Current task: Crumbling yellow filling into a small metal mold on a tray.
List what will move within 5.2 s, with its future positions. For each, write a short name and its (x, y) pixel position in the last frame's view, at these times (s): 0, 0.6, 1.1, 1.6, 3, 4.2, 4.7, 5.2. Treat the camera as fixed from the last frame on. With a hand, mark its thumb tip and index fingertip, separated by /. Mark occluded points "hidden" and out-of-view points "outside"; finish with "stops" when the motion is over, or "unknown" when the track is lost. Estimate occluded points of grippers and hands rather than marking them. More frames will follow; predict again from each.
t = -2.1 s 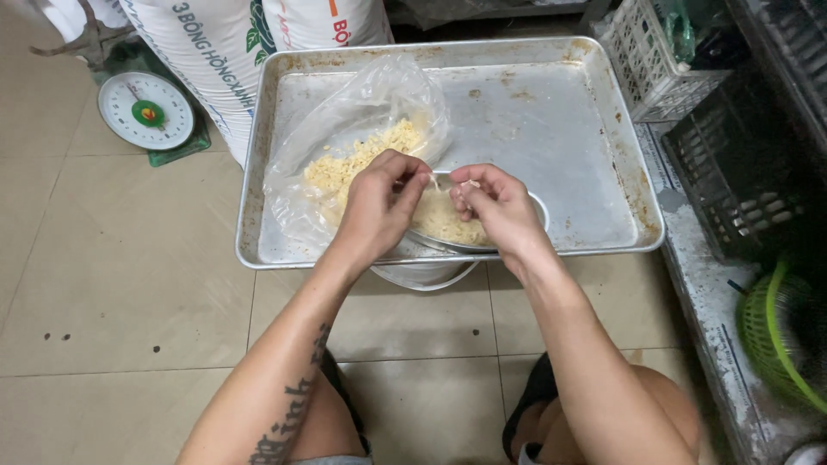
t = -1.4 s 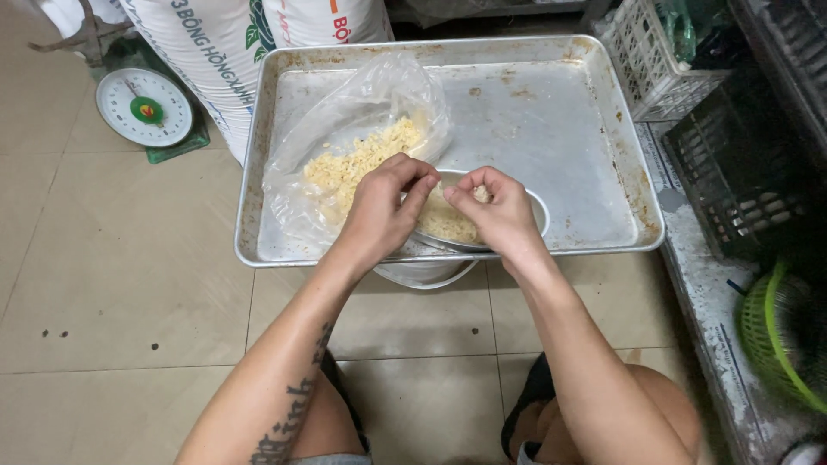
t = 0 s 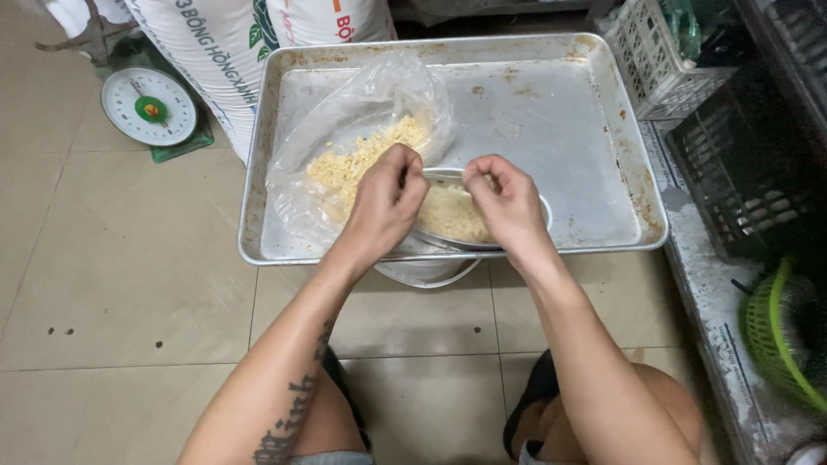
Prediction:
small clump of pale yellow shredded filling: (488, 182) (457, 197) (445, 184) (450, 179) (475, 194) (489, 186) (453, 199) (440, 182)
left hand: (419, 176)/(414, 175) (448, 201)/(448, 182) (432, 179)/(432, 174) (437, 190)/(437, 180) (420, 163)/(426, 162) (420, 169)/(419, 168) (441, 200)/(442, 184) (427, 175)/(426, 171)
right hand: (466, 173)/(461, 177) (464, 187)/(455, 164) (463, 178)/(450, 174) (458, 182)/(450, 180) (462, 189)/(453, 181) (464, 173)/(465, 176) (463, 185)/(445, 168) (456, 180)/(444, 175)

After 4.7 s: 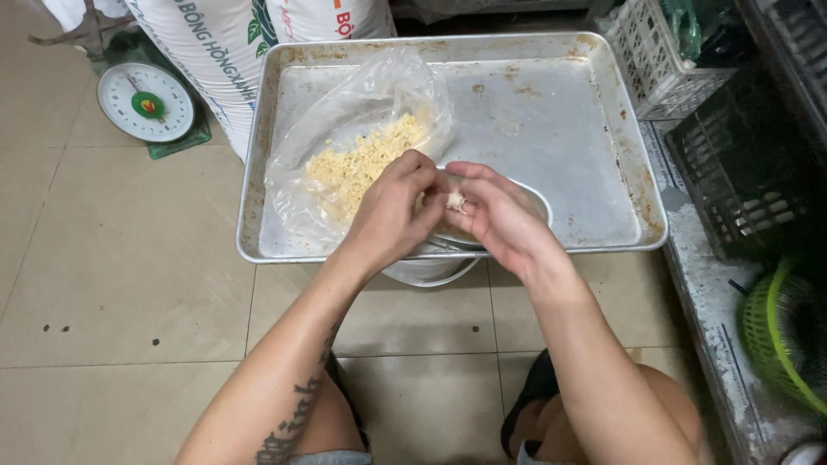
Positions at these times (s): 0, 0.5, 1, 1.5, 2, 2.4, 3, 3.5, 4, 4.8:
small clump of pale yellow shredded filling: (455, 200) (442, 183) (447, 180) (457, 177) (464, 179) (444, 189) (467, 175) (468, 186) (460, 193) (471, 176)
left hand: (443, 201)/(445, 185) (430, 176)/(428, 172) (436, 181)/(434, 175) (437, 178)/(431, 174) (434, 178)/(431, 177) (435, 188)/(430, 185) (431, 171)/(423, 177) (434, 182)/(428, 181) (435, 197)/(433, 175) (428, 177)/(436, 165)
right hand: (465, 186)/(447, 168) (458, 181)/(446, 175) (455, 184)/(449, 184) (465, 179)/(459, 179) (466, 176)/(460, 177) (449, 190)/(443, 186) (467, 171)/(460, 176) (463, 179)/(458, 184) (467, 181)/(463, 166) (476, 173)/(462, 172)

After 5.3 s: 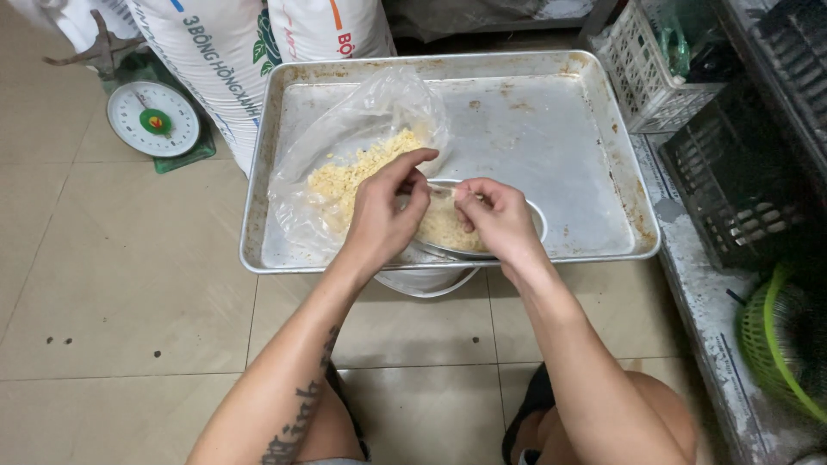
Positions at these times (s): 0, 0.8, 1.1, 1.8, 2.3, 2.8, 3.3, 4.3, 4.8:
small clump of pale yellow shredded filling: (463, 195) (468, 195) (473, 192) (458, 191) (462, 195) (455, 199) (446, 193) (462, 186) (480, 191)
left hand: (425, 189)/(434, 153) (432, 191)/(428, 189) (433, 195)/(430, 192) (436, 192)/(435, 191) (435, 192)/(427, 193) (427, 193)/(432, 180) (434, 194)/(432, 191) (433, 183)/(428, 185) (432, 186)/(431, 184)
right hand: (458, 192)/(452, 198) (451, 198)/(450, 192) (462, 188)/(455, 191) (455, 190)/(451, 190) (472, 177)/(456, 197) (460, 200)/(446, 191) (448, 200)/(446, 196) (465, 183)/(460, 187) (458, 194)/(456, 186)

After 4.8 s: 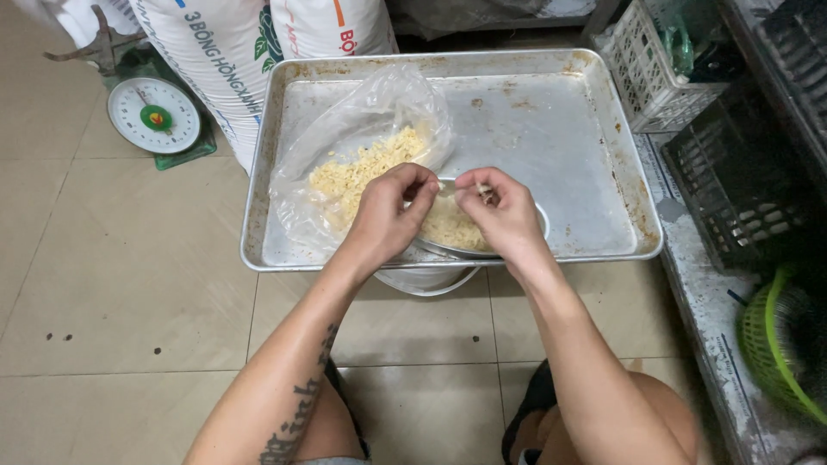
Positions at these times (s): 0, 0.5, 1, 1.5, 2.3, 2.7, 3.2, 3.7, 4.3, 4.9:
small clump of pale yellow shredded filling: (481, 192) (483, 191) (473, 192) (464, 194) (474, 202) (448, 191) (462, 194) (463, 194) (449, 191) (474, 202)
right hand: (459, 194)/(456, 187) (463, 186)/(460, 190) (462, 202)/(463, 171) (464, 193)/(455, 184) (456, 208)/(456, 185) (457, 200)/(450, 186) (463, 186)/(458, 189) (464, 189)/(460, 191) (451, 196)/(444, 197) (454, 206)/(455, 199)

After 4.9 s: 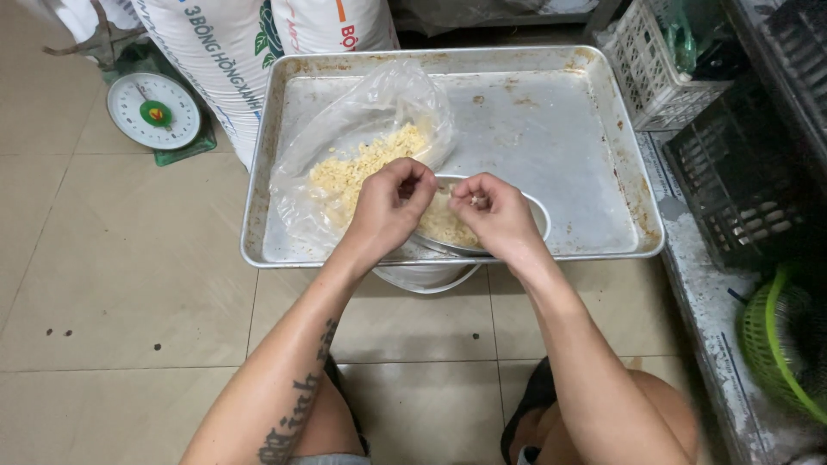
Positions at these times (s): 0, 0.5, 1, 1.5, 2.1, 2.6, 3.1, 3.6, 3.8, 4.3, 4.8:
small clump of pale yellow shredded filling: (474, 200) (452, 198) (465, 187) (450, 188) (449, 194) (456, 191) (450, 190) hidden hidden hidden hidden
left hand: (430, 183)/(431, 182) (440, 199)/(440, 191) (432, 178)/(430, 180) (439, 183)/(435, 186) (437, 194)/(432, 191) (438, 190)/(433, 189) (443, 199)/(439, 193) (422, 183)/(422, 182) (422, 208)/(424, 202) (414, 216)/(411, 214) (395, 221)/(391, 223)
right hand: (454, 203)/(456, 197) (461, 203)/(456, 175) (467, 187)/(467, 175) (455, 189)/(452, 193) (454, 191)/(454, 193) (461, 188)/(459, 192) (456, 194)/(457, 182) (475, 188)/(464, 187) (481, 203)/(466, 193) (493, 192)/(480, 186) (482, 213)/(474, 209)

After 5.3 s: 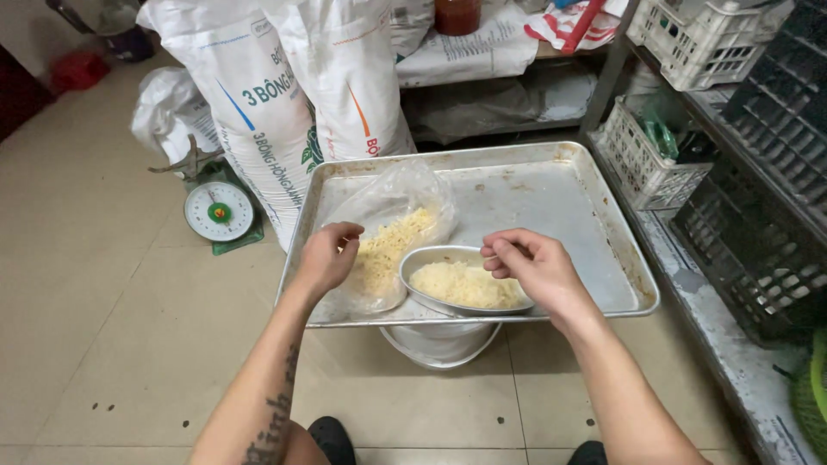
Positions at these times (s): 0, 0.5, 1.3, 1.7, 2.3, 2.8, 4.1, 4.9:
small clump of pale yellow shredded filling: hidden hidden (410, 194) (483, 248) (484, 245) (483, 245) (513, 244) (495, 248)
left hand: (354, 240)/(358, 227) (366, 231)/(373, 228) (408, 198)/(410, 186) (477, 248)/(486, 222) (467, 236)/(468, 231) (467, 243)/(466, 242) (456, 230)/(454, 231) (469, 239)/(465, 238)
right hand: (498, 241)/(485, 242) (496, 228)/(482, 229) (491, 229)/(473, 228) (496, 229)/(475, 232) (489, 240)/(480, 234) (475, 246)/(472, 248) (491, 236)/(488, 239) (478, 243)/(474, 247)

